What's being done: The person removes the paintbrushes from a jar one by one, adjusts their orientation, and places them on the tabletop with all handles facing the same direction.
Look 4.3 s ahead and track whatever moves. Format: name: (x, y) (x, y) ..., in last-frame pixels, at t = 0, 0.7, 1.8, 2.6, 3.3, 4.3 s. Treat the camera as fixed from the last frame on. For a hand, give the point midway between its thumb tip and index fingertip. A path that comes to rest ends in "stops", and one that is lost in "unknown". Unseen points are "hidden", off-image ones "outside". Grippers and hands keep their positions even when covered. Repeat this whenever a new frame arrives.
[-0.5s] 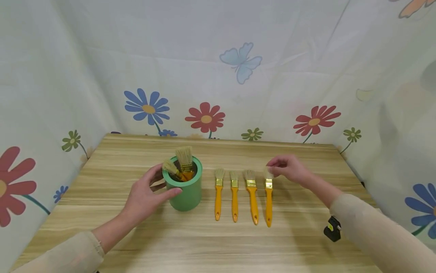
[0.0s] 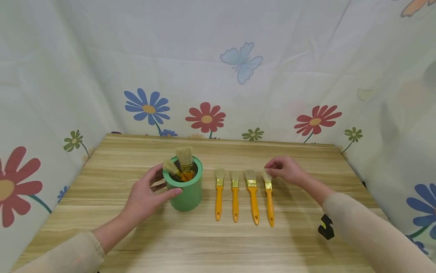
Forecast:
narrow orange-handled paintbrush: (269, 196) (268, 196) (270, 196) (273, 217) stops
right hand: (261, 170) (258, 170) (261, 168) (256, 157) (235, 151) (200, 148)

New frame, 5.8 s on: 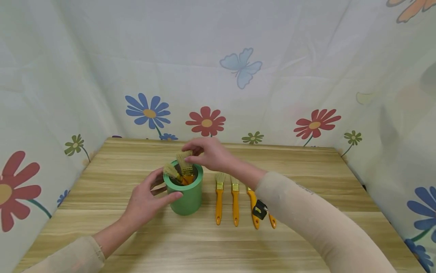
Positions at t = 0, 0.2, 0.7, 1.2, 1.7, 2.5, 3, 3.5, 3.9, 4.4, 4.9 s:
wide orange-handled paintbrush: (187, 176) (187, 176) (189, 176) (189, 169) (193, 155) (216, 139) (235, 150) (250, 164) (263, 174) (278, 189) (286, 195)
right hand: (181, 156) (180, 156) (183, 156) (189, 144) (198, 128) (227, 111) (241, 123) (254, 136) (264, 146) (277, 159) (281, 165)

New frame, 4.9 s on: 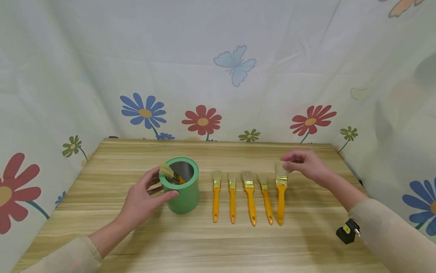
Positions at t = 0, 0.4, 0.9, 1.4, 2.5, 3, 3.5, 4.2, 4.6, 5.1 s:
wide orange-handled paintbrush: (281, 192) (282, 194) (280, 197) (281, 198) (278, 182) stops
right hand: (277, 162) (275, 166) (271, 170) (271, 171) (276, 163) (266, 158) (246, 154) (213, 155) (195, 158) (179, 164)

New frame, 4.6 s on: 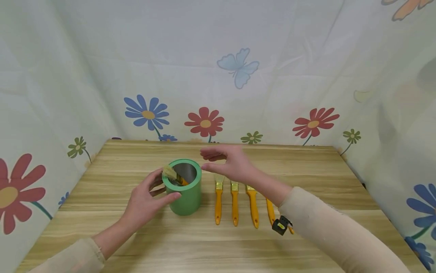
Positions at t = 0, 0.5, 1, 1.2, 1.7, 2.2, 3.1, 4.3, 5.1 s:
narrow orange-handled paintbrush: (178, 179) (178, 179) (178, 179) (178, 179) (178, 179) (170, 173) (188, 171) (219, 144) (259, 167)
right hand: (198, 160) (182, 166) (171, 169) (169, 171) (164, 174) (165, 172) (180, 152) (225, 117) (258, 140)

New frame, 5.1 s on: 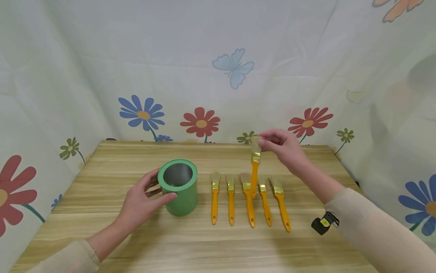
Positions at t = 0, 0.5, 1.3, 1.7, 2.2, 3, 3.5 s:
narrow orange-handled paintbrush: (255, 167) (274, 179) (294, 192) (297, 195) (298, 199) stops
right hand: (253, 140) (271, 152) (288, 163) (288, 168) (286, 172) stops

